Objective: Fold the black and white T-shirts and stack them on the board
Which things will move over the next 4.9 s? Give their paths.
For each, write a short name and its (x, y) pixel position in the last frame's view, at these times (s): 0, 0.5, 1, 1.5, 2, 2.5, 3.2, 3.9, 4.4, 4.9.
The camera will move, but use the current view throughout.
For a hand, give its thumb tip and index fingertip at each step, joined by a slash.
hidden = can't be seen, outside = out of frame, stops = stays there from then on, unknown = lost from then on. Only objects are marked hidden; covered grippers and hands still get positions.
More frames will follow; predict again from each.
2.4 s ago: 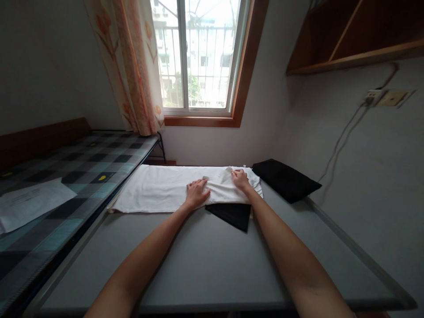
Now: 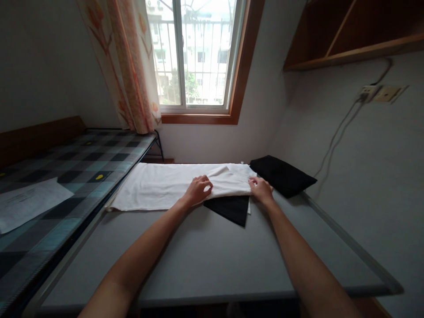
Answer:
white T-shirt: (184, 186) (184, 185) (184, 186) (184, 185) (185, 186) (186, 186) (190, 192) (189, 197) (188, 201) (188, 202)
black T-shirt with white logo: (231, 209) (231, 209) (231, 209) (231, 209) (231, 209) (231, 212) (238, 227) (241, 239) (243, 249) (244, 246)
left hand: (211, 189)/(213, 190) (205, 200)/(210, 200) (205, 199)/(212, 200) (210, 196)/(210, 198) (204, 187)/(201, 176) (189, 182)/(183, 174) (190, 192)/(184, 182) (190, 200)/(183, 188) (186, 209)/(182, 195) (118, 220)/(123, 214)
right hand: (250, 180)/(249, 179) (252, 186)/(251, 183) (251, 189)/(249, 189) (253, 190)/(252, 192) (229, 191)/(229, 182) (229, 193)/(230, 183) unknown

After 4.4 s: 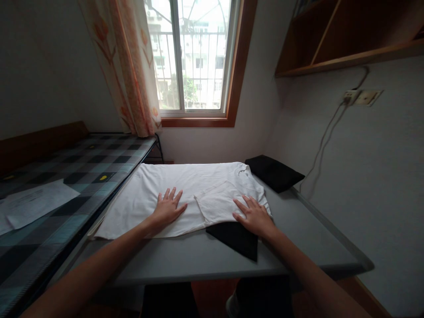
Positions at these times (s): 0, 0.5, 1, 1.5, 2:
left hand: (186, 204)/(182, 192) (124, 213)/(128, 210) (108, 223)/(116, 214) (113, 218)/(113, 217) (103, 221)/(106, 220)
right hand: (235, 214)/(235, 200) (261, 218)/(253, 212) (263, 208)/(258, 207) (264, 208)/(261, 208) (264, 211)/(261, 209)

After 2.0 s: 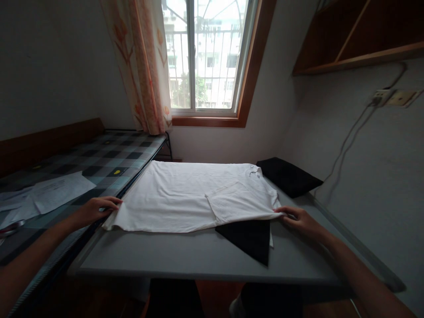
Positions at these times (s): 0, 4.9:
white T-shirt: (198, 196) (194, 179)
left hand: (118, 213)/(120, 212) (137, 181)/(131, 181)
right hand: (278, 216)/(274, 213) (257, 180)/(259, 181)

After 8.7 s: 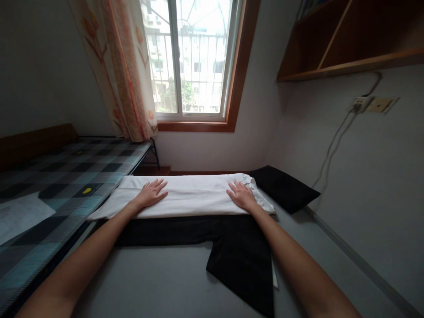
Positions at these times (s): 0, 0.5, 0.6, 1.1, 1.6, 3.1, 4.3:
white T-shirt: (188, 195) (185, 201) (185, 203) (185, 214) (185, 213) (183, 223) (180, 221)
black T-shirt with white logo: (224, 236) (226, 248) (227, 254) (228, 283) (224, 282) (200, 278) (200, 278)
left hand: (166, 193)/(167, 183) (163, 203)/(164, 190) (162, 207)/(163, 193) (156, 223)/(157, 206) (181, 199)/(181, 191) (186, 195)/(185, 190) (187, 195)/(187, 187)
right hand: (227, 190)/(228, 183) (229, 198)/(231, 189) (230, 201)/(231, 192) (235, 214)/(235, 204) (236, 211)/(235, 201) (237, 202)/(242, 205) (227, 173)/(229, 175)

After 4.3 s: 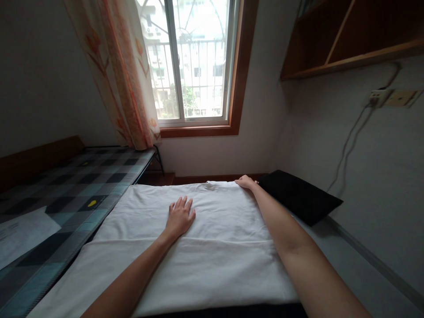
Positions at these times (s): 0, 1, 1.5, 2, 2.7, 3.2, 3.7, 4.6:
right hand: (235, 181)/(237, 183) (243, 177)/(238, 178) (240, 184)/(242, 182) (236, 178)/(232, 177) (242, 177)/(242, 168) (238, 171)/(235, 166) (243, 183)/(246, 186) (255, 191)/(251, 186)

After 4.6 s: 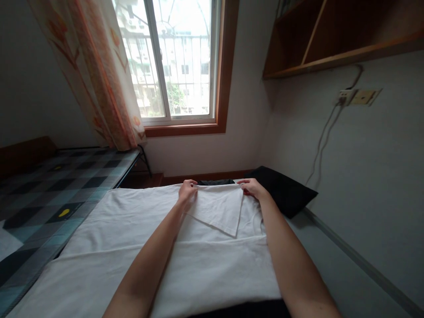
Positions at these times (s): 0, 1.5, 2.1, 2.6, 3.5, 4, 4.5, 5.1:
white T-shirt: (169, 244) (173, 245) (177, 245) (179, 244) (179, 240) (178, 241) (173, 252) (173, 255)
left hand: (195, 190)/(197, 184) (194, 184)/(195, 184) (187, 186)/(186, 186) (136, 192)/(135, 191) (101, 189)/(105, 189) (82, 196)/(89, 192) (48, 260)/(66, 247) (135, 246)/(143, 232)
right hand: (239, 188)/(236, 183) (233, 186)/(230, 183) (237, 183)/(234, 183) (237, 184)/(234, 183) (237, 179)/(236, 179) (246, 182)/(243, 182) (265, 220)/(261, 218) (273, 222)/(267, 213)

